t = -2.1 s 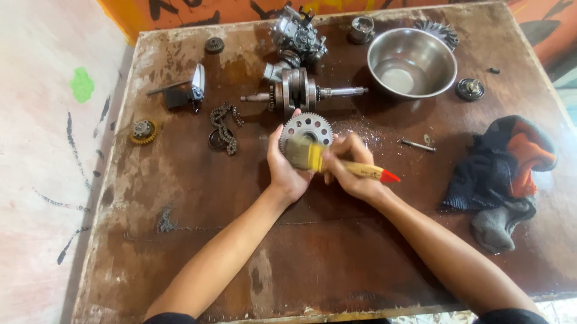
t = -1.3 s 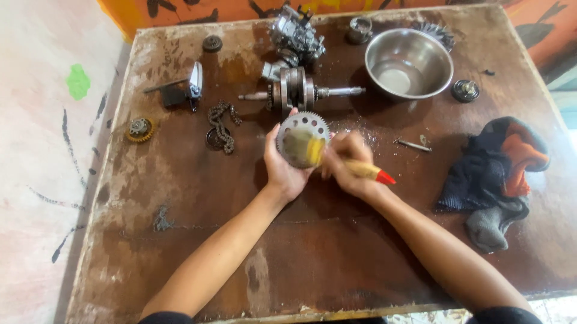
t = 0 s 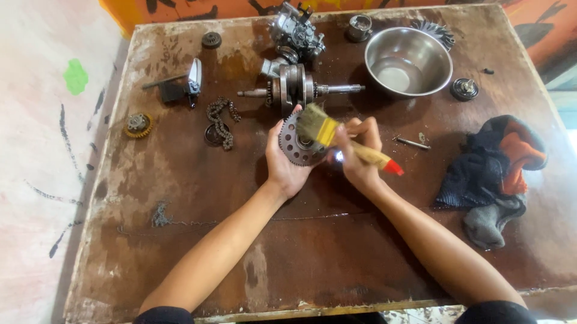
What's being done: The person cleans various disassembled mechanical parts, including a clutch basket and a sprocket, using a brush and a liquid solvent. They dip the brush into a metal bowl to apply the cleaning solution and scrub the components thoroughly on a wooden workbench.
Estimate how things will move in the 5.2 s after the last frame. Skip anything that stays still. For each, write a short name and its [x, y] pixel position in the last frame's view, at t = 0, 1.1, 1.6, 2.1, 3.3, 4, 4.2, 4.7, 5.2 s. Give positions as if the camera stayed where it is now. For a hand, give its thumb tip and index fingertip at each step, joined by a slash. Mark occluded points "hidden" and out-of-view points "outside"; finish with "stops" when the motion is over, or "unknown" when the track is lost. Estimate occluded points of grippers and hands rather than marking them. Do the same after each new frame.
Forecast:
perforated steel gear: [304, 139] [307, 140] [308, 138] [306, 133] [301, 132] [305, 137] [304, 135] [299, 134] [292, 133]
yellow paintbrush with red tip: [348, 144] [432, 61] [376, 107] [337, 156] [342, 152] [351, 138] [340, 152] [337, 161] [340, 165]
left hand: [278, 122]/[302, 107] [283, 123]/[304, 108] [280, 121]/[302, 105] [279, 118]/[301, 103] [270, 120]/[292, 99] [279, 122]/[301, 105] [276, 119]/[299, 100] [272, 120]/[294, 102] [263, 122]/[284, 100]
right hand: [334, 136]/[345, 136] [426, 52]/[438, 50] [365, 93]/[374, 100] [322, 148]/[337, 150] [332, 140]/[344, 145] [343, 125]/[354, 129] [330, 141]/[339, 145] [323, 152]/[335, 155] [324, 155]/[335, 160]

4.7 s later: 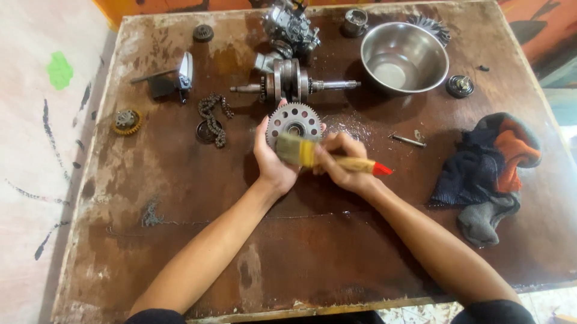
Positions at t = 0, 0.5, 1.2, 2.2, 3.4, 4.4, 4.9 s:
yellow paintbrush with red tip: [334, 159] [336, 164] [342, 146] [334, 153] [351, 144] [348, 145] [348, 156]
left hand: [267, 117]/[289, 98] [256, 119]/[279, 96] [257, 120]/[277, 97] [253, 120]/[273, 96] [258, 122]/[280, 99] stops
right hand: [318, 150]/[331, 153] [320, 154]/[331, 159] [332, 133]/[342, 138] [322, 141]/[333, 146] [343, 129]/[354, 136] [342, 129]/[353, 139] [336, 142]/[349, 149]

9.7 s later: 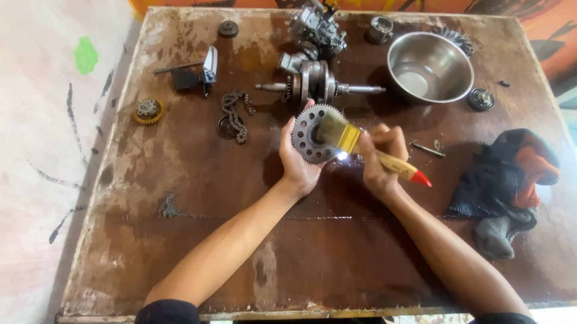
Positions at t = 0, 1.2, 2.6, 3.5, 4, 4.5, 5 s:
right hand: [365, 136]/[375, 143] [366, 140]/[375, 144] [361, 147]/[372, 152] [369, 139]/[379, 142] [374, 132]/[385, 135] [373, 131]/[380, 136] [367, 135]/[377, 139]

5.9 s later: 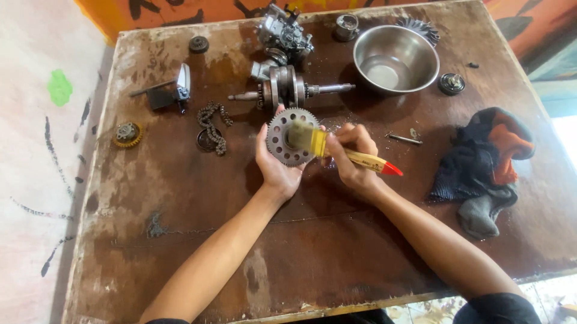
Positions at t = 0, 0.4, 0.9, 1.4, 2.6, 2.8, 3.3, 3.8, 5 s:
yellow paintbrush with red tip: [343, 152] [428, 67] [426, 57] [348, 145] [343, 171] [342, 164] [336, 160] [341, 150] [339, 155]
right hand: [331, 140]/[339, 142] [413, 45]/[424, 54] [419, 45]/[424, 51] [340, 131]/[350, 136] [329, 158]/[337, 162] [334, 152]/[344, 158] [327, 147]/[336, 150] [333, 138]/[345, 142] [332, 141]/[341, 147]

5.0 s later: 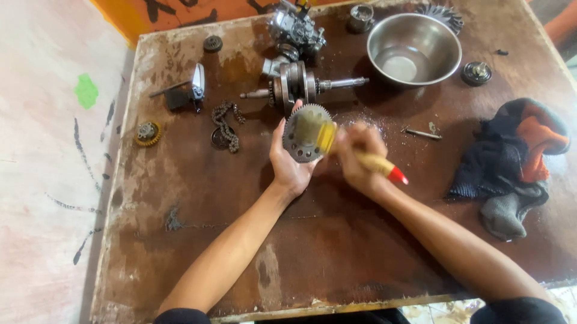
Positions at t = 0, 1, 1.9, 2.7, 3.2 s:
perforated steel gear: [308, 133] [310, 139] [311, 140] [301, 134] [295, 136]
yellow paintbrush with red tip: [349, 150] [348, 165] [355, 135] [353, 143] [358, 152]
left hand: [280, 122]/[301, 101] [281, 118]/[307, 95] [286, 120]/[312, 100] [268, 120]/[297, 95] [262, 123]/[287, 96]
right hand: [341, 136]/[351, 142] [335, 154]/[337, 150] [347, 121]/[356, 124] [341, 131]/[353, 137] [346, 138]/[357, 143]

